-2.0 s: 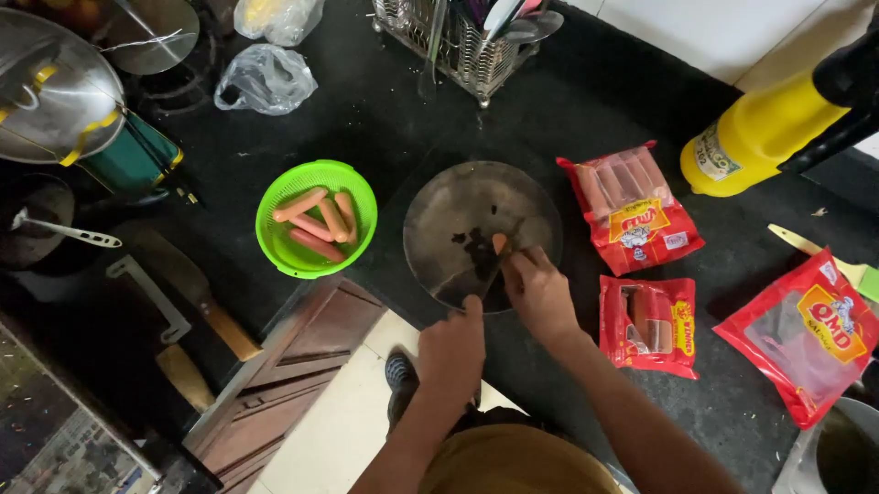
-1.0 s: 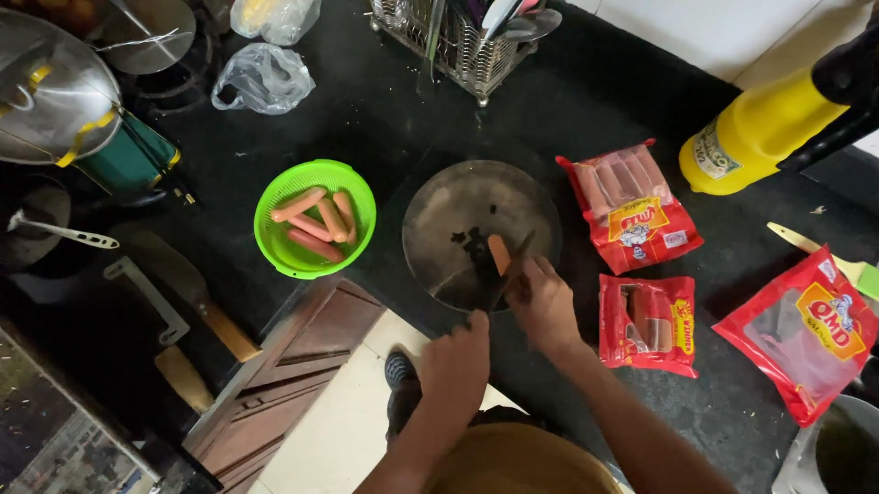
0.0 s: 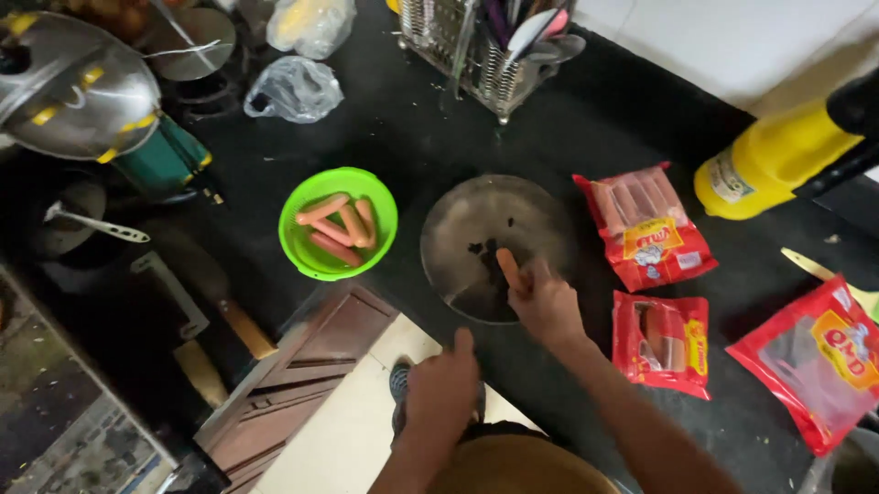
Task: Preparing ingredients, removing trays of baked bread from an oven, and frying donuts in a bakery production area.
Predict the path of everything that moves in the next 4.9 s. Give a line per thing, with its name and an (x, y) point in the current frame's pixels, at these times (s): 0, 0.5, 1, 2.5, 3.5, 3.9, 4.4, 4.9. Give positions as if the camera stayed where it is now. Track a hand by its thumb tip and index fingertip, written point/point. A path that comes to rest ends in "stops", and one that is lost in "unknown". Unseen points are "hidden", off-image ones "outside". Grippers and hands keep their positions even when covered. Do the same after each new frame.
long kitchen knife: (485, 295) (370, 296) (479, 279) (499, 281) (507, 292) (511, 293) (513, 301) (470, 282)
pink sausage: (512, 273) (355, 206) stops
left hand: (464, 365)/(461, 346) (376, 358)/(367, 363) (464, 336)/(458, 340) (484, 336)/(476, 322) (475, 366)/(477, 335) (481, 366)/(481, 334) (477, 369)/(483, 350) (463, 341)/(457, 326)
right hand: (518, 291)/(529, 283) (425, 232)/(431, 220) (646, 320)/(648, 325) (521, 283)/(523, 284) (527, 298)/(526, 290) (522, 303)/(527, 296) (530, 307)/(535, 305) (522, 288)/(529, 284)

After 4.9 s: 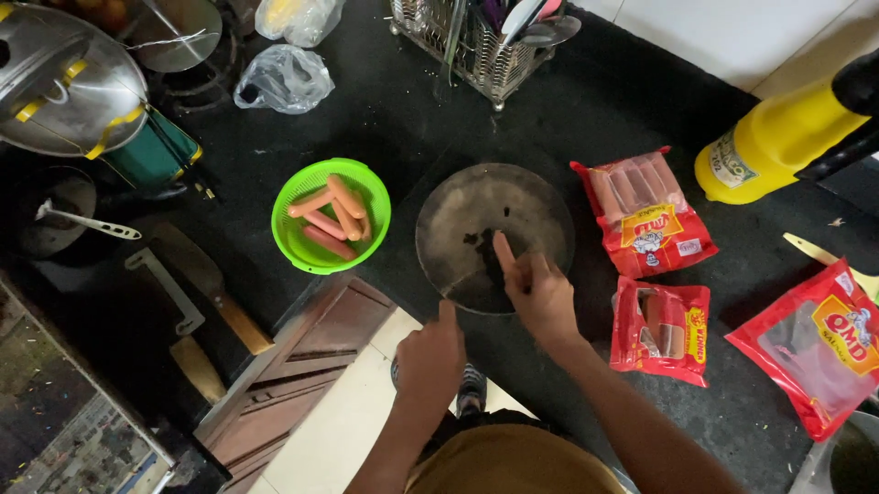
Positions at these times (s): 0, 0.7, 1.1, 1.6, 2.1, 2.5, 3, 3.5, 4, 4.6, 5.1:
long kitchen knife: (461, 272) (503, 269) (510, 274) (514, 284) (519, 289) (469, 285) (362, 275) (456, 265) (475, 277) (455, 272) (469, 274)
pink sausage: (507, 257) (515, 252) (515, 253) (513, 256) (512, 257) (509, 254) (371, 197) (366, 229) stops
pink sausage: hidden hidden hidden hidden hidden hidden hidden hidden hidden (607, 263) (500, 260)
left hand: (455, 331)/(450, 316) (484, 326)/(478, 308) (481, 336)/(480, 314) (484, 341)/(482, 327) (487, 348)/(482, 333) (455, 355)/(453, 345) (373, 345)/(349, 332) (443, 327)/(437, 334) (463, 334)/(455, 341) (447, 335)/(440, 340) (452, 339)/(447, 312)
right hand: (514, 276)/(522, 272) (523, 265)/(524, 259) (527, 268)/(530, 266) (530, 284)/(534, 280) (538, 294)/(544, 290) (515, 268)/(525, 261) (424, 223)/(428, 211) (631, 307)/(634, 315) (630, 302)/(646, 314) (610, 247)/(612, 254) (494, 261)/(506, 256)

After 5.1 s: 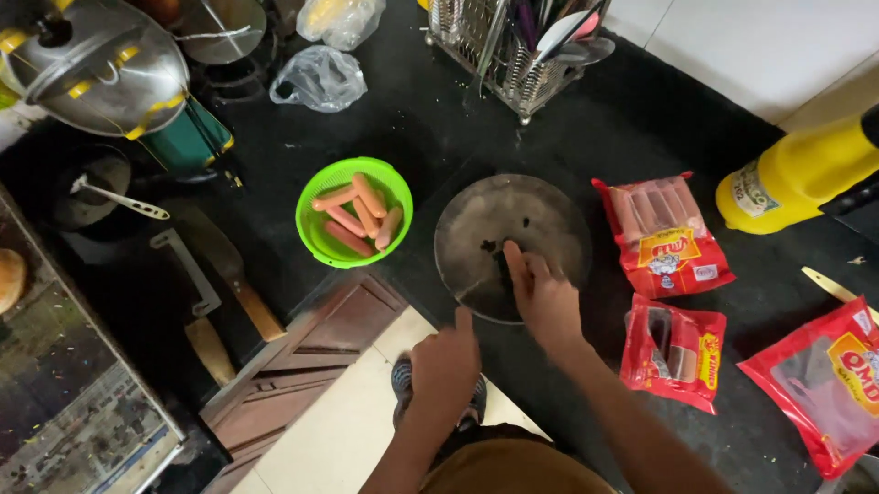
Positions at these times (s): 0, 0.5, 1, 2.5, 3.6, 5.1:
long kitchen knife: (486, 280) (503, 277) (509, 283) (486, 285) (512, 274) (526, 295)
left hand: (464, 342)/(461, 316) (483, 339)/(478, 321) (482, 344)/(481, 318) (467, 351)/(464, 328) (493, 332)/(486, 316) (495, 350)/(495, 342)
right hand: (512, 269)/(524, 265) (518, 284)/(521, 280) (523, 282)/(519, 272) (525, 296)/(526, 287) (523, 281)/(524, 271) (539, 302)/(542, 298)

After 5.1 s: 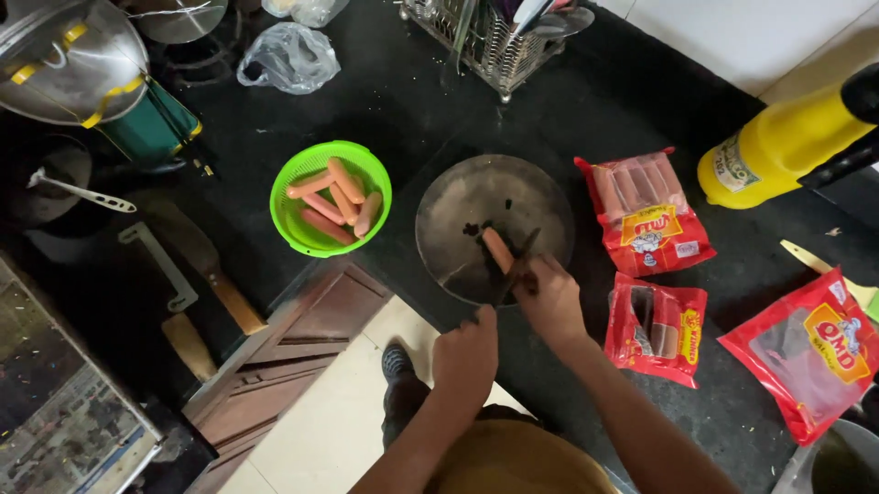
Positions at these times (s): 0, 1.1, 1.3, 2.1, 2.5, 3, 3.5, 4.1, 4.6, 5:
long kitchen knife: (511, 277) (419, 263) (464, 259) (493, 285) (503, 285) (494, 280) (462, 265) (498, 260) (505, 265) (508, 272)
pink sausage: (501, 252) (327, 203) stops
pink sausage: hidden hidden hidden hidden hidden (648, 308) (501, 248) stops
small red sausage packet: (657, 328) (657, 328) (650, 330) (662, 318) (640, 311) (640, 315) (648, 314) stops
left hand: (481, 334)/(481, 326) (417, 325)/(410, 331) (450, 319)/(443, 324) (480, 327)/(472, 329) (487, 328)/(481, 323) (480, 328)/(472, 335) (455, 319)/(446, 319) (473, 314)/(468, 301) (480, 318)/(473, 306) (474, 337)/(477, 305)
right hand: (525, 284)/(528, 281) (624, 258)/(623, 258) (653, 317)/(648, 316) (676, 312)/(680, 317) (632, 293)/(634, 297) (659, 280)/(668, 290) (494, 238)/(506, 242) (515, 264)/(518, 263) (515, 264)/(522, 267) (517, 280)/(528, 281)

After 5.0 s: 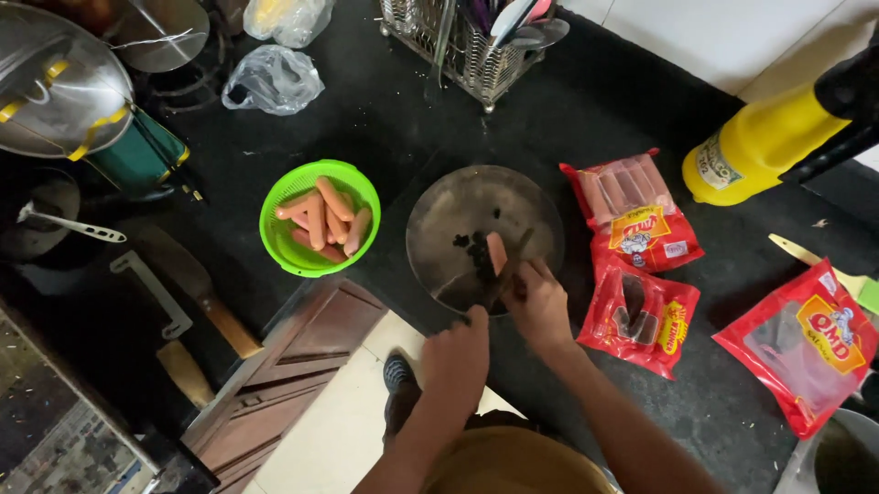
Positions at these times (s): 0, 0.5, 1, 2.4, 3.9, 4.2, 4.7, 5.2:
long kitchen knife: (501, 280) (505, 286) (491, 292) (497, 274) (505, 296) (483, 295) (350, 292) (433, 285)
pink sausage: (500, 258) (501, 258) (499, 258) (506, 263) (505, 265) (506, 264) (325, 225) (325, 225)
left hand: (471, 347)/(472, 315) (470, 371)/(473, 326) (466, 345)/(463, 334) (471, 330)/(469, 313) (471, 355)/(474, 335) (462, 354)/(456, 341) (362, 359)/(352, 367) (426, 345)/(418, 352)
right hand: (510, 288)/(521, 289) (511, 290)/(514, 289) (513, 289)/(508, 286) (510, 274)/(512, 279) (522, 301)/(524, 303) (505, 288)/(517, 288) (367, 236)/(374, 222) (634, 290)/(632, 291)

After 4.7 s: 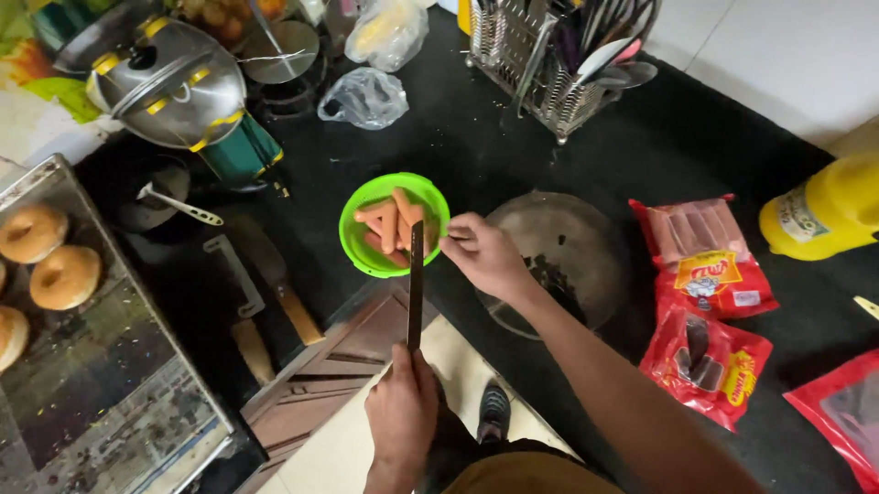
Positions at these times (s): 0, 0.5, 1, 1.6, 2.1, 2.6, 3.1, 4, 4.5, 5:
long kitchen knife: (416, 295) (495, 299) (522, 300) (496, 298) (501, 297) (536, 303) (540, 293) (545, 312) (546, 322) (503, 295)
pink sausage: hidden hidden hidden (754, 302) (543, 292) stops
small red sausage packet: (706, 365) (693, 364) (694, 362) (690, 320) stops
left hand: (420, 360)/(410, 366) (482, 356)/(474, 362) (504, 357)/(495, 364) (482, 356)/(477, 350) (489, 351)/(484, 359) (512, 360)/(509, 333) (512, 352)/(511, 337) (509, 387)/(515, 355) (509, 388)/(514, 357) (487, 359)/(481, 349)
right hand: (443, 244)/(448, 232) (697, 333)/(694, 334) (689, 334)/(690, 336) (783, 300)/(777, 308) (537, 276)/(543, 280) (555, 304)/(554, 302) (546, 310)/(549, 297) (555, 326)/(560, 321) (558, 328)/(562, 323) (557, 300)/(544, 266)

